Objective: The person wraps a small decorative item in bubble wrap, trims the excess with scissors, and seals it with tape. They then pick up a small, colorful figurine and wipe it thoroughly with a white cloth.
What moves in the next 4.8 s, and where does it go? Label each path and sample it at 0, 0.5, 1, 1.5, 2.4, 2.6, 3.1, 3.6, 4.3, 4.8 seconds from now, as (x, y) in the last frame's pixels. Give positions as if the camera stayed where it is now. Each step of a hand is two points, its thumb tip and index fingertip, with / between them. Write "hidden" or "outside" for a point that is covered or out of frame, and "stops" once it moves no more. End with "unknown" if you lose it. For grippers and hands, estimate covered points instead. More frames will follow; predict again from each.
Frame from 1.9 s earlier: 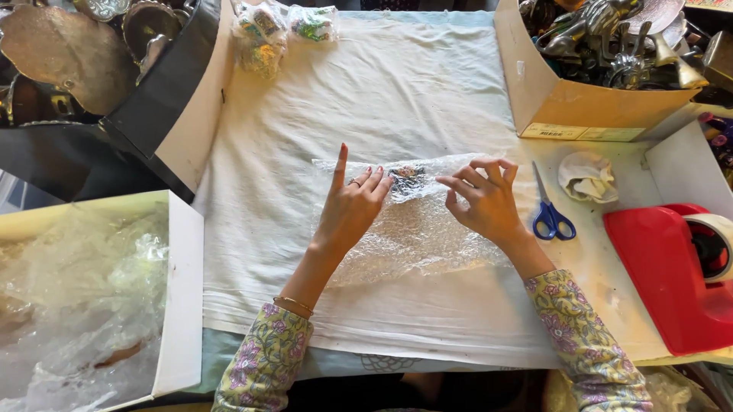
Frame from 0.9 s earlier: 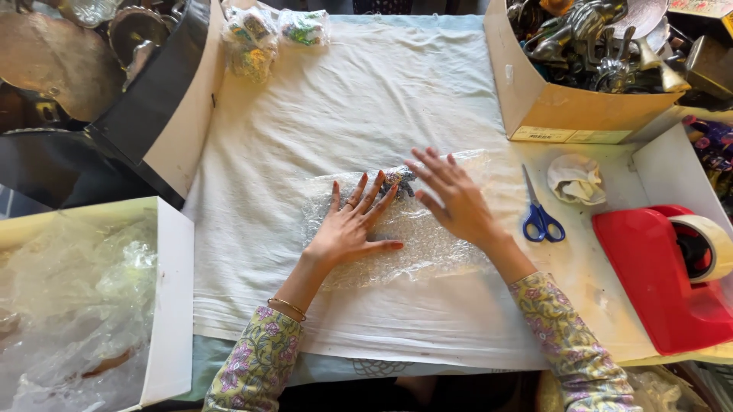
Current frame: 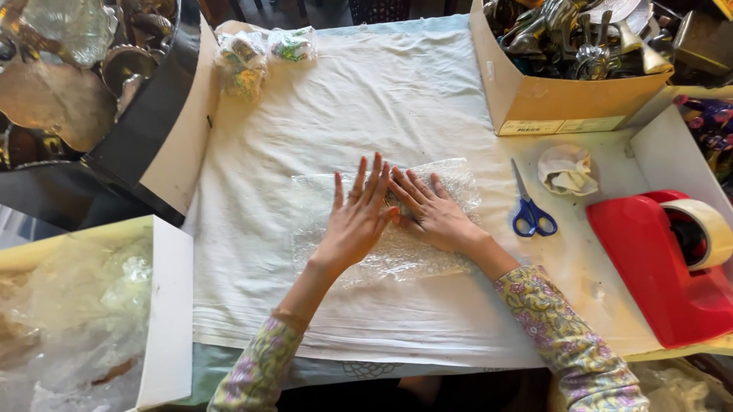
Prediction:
clear bubble wrap sheet: (387, 227) (383, 226) (378, 228) (382, 231) (385, 225) (384, 229) (383, 226) (375, 208) (380, 196) (382, 199)
left hand: (393, 208)/(381, 162) (372, 217)/(335, 171) (395, 311)/(397, 264) (389, 217)/(385, 191) (379, 211)/(375, 168) (379, 214)/(376, 165) (364, 216)/(355, 173) (319, 190)/(317, 181) (377, 203)/(378, 169) (376, 205)/(381, 174)
right hand: (394, 221)/(389, 177) (390, 222)/(383, 180) (388, 224)/(384, 179) (388, 227)/(382, 181) (388, 195)/(385, 170) (389, 205)/(383, 173) (389, 205)/(382, 170) (394, 194)/(390, 170) (399, 203)/(387, 172) (430, 253)/(404, 230)

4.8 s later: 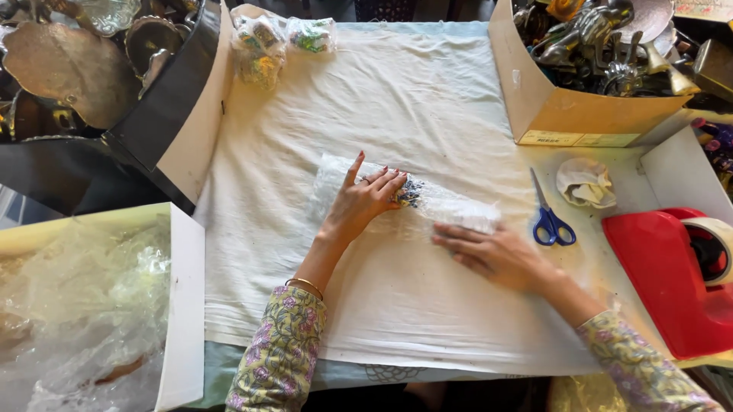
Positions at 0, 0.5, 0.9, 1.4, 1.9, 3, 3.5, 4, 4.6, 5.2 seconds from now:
small dark painted figurine: (407, 192) (413, 192) (418, 193) (415, 193) (415, 199) (425, 199) (425, 206) (422, 206) (428, 213) (409, 160)
clear bubble wrap sheet: (407, 201) (411, 204) (412, 205) (411, 206) (412, 208) (408, 194) (410, 199) (410, 202) (424, 211) (419, 159)
left hand: (397, 207)/(406, 176) (409, 207)/(406, 177) (402, 219)/(380, 159) (397, 203)/(397, 165) (392, 207)/(394, 178) (426, 214)/(426, 172) (418, 213)/(422, 180) (379, 207)/(363, 164) (429, 225)/(413, 202) (422, 162)/(412, 152)
right hand: (457, 261)/(430, 236) (410, 207)/(413, 168) (421, 216)/(420, 173) (420, 218)/(421, 173) (422, 222)/(421, 181) (452, 213)/(435, 188) (430, 208)/(430, 189) (436, 224)/(430, 191) (440, 226)/(443, 197) (443, 188)/(444, 155)

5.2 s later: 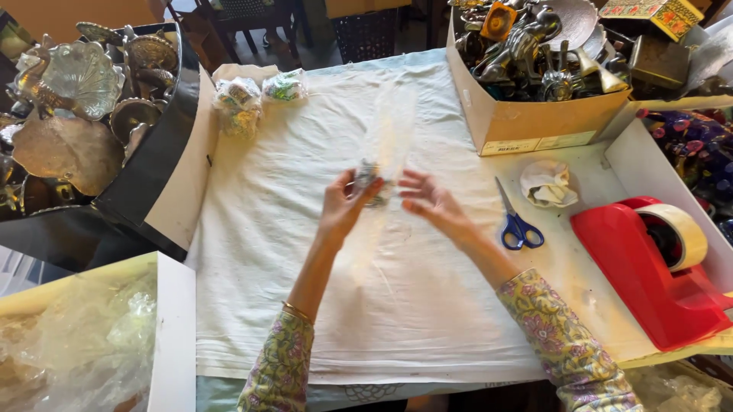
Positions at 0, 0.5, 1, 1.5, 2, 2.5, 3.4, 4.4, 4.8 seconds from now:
small dark painted figurine: (369, 183) (415, 197) (366, 167) (405, 219) (410, 234) (408, 238) (396, 237) (389, 221) hidden
clear bubble wrap sheet: (378, 181) (405, 231) (343, 206) (411, 240) (408, 241) (405, 243) (393, 241) (374, 218) (363, 220)
left hand: (379, 183)/(373, 176) (402, 218)/(399, 173) (377, 208)/(384, 188) (403, 260)/(421, 247) (398, 263)/(416, 253) (400, 265)/(415, 255) (356, 269)/(380, 260) (385, 232)/(383, 198) (402, 214)/(386, 176)
right hand: (400, 205)/(403, 173) (411, 202)/(405, 182) (417, 193)/(405, 213) (406, 205)/(390, 200) (404, 195)/(412, 197) (404, 198)/(416, 174) (414, 221)/(407, 194) (411, 217)/(408, 187) (408, 222)/(413, 185)

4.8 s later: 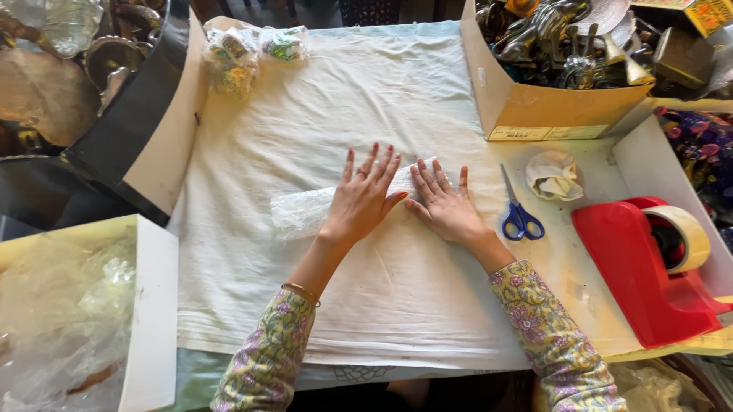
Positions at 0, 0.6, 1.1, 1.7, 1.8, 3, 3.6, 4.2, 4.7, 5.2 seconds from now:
clear bubble wrap sheet: (361, 199) (357, 196) (355, 199) (354, 200) (352, 197) (342, 200) (339, 203) (339, 189) (347, 190) (349, 187)
blue-handled scissors: (517, 212) (517, 212) (517, 212) (517, 212) (517, 212) (517, 212) (497, 237) (477, 215) (454, 222) (455, 220)
left hand: (403, 196)/(390, 155) (399, 199)/(391, 170) (402, 199)/(392, 173) (401, 200)/(394, 173) (402, 199)/(394, 172) (403, 200)/(395, 172) (403, 175)/(392, 154) (408, 178)/(401, 132) (412, 180)/(404, 147) (420, 165)/(414, 164)
right hand: (407, 205)/(415, 167) (393, 224)/(402, 176) (433, 165)/(452, 149) (434, 188)/(454, 150) (434, 184)/(439, 163) (489, 169)/(499, 164) (514, 261)/(523, 243) (487, 239)/(485, 242) (468, 227)/(459, 253) (459, 236)/(472, 248)

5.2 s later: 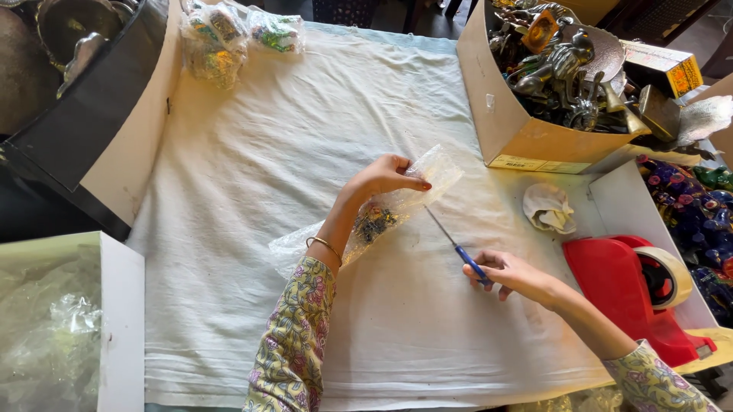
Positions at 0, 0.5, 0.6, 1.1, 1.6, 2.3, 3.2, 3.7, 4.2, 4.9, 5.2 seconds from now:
clear bubble wrap sheet: (370, 214) (373, 212) (372, 212) (374, 210) (375, 209) (377, 212) (365, 284) (365, 284) (365, 284) (365, 284) (348, 257)
blue-handled scissors: (460, 250) (441, 228) (440, 227) (438, 220) (442, 219) (438, 213) (403, 183) (358, 222) (360, 219) (406, 189) (430, 206)
small bubble wrap offcut: hidden hidden hidden hidden hidden hidden (372, 148) (35, 262) (51, 248) hidden hidden
left hand: (426, 188)/(416, 184) (429, 182)/(425, 173) (428, 178)/(419, 166) (434, 178)/(430, 168) (435, 177)/(431, 166) (436, 175)/(430, 168) (369, 159)/(364, 148) (32, 265)/outside (76, 282)/(76, 266) (342, 261)/(317, 212) (321, 240)/(300, 208)
right hand: (468, 269)/(474, 279) (447, 247)/(451, 255) (447, 245)/(449, 252) (450, 239)/(452, 244) (450, 240)/(457, 245) (438, 233)/(451, 237) (386, 207)/(402, 190) (354, 257)/(370, 212) (355, 249)/(377, 205) (406, 211)/(406, 203) (413, 241)/(426, 225)

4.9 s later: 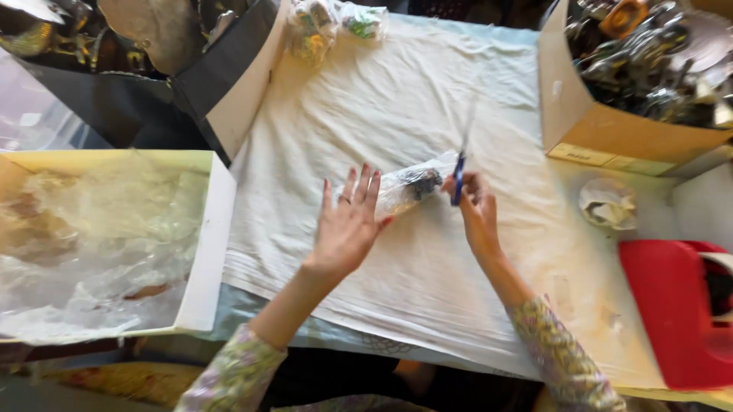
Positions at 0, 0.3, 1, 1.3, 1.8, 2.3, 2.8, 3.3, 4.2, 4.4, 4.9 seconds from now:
clear bubble wrap sheet: (403, 192) (393, 191) (397, 189) (398, 191) (397, 190) (401, 189) (402, 190) (403, 186) (426, 189) stops
blue-handled scissors: (460, 166) (481, 185) (444, 218) (445, 251) (411, 234) (412, 233) (405, 224) (401, 218) (543, 190) (541, 195) (550, 205)
small bubble wrap offcut: hidden hidden hidden hidden hidden hidden hidden hidden (179, 199) (172, 214) (159, 240)
left hand: (390, 217)/(375, 172) (376, 200)/(362, 171) (382, 199)/(364, 203) (380, 216)/(360, 180) (381, 213)/(356, 178) (384, 214)/(360, 177) (386, 217)/(360, 175) (386, 213)/(358, 173) (203, 185)/(122, 131) (152, 215)/(51, 177) (423, 179)/(420, 154)
right hand: (455, 181)/(457, 176) (459, 211)/(475, 201) (435, 245)/(442, 225) (458, 262)/(441, 282) (419, 245)/(421, 267) (415, 251)/(428, 262) (412, 235)/(425, 257) (404, 234)/(416, 247) (545, 207)/(539, 215) (548, 212)/(556, 222) (475, 169)/(483, 170)

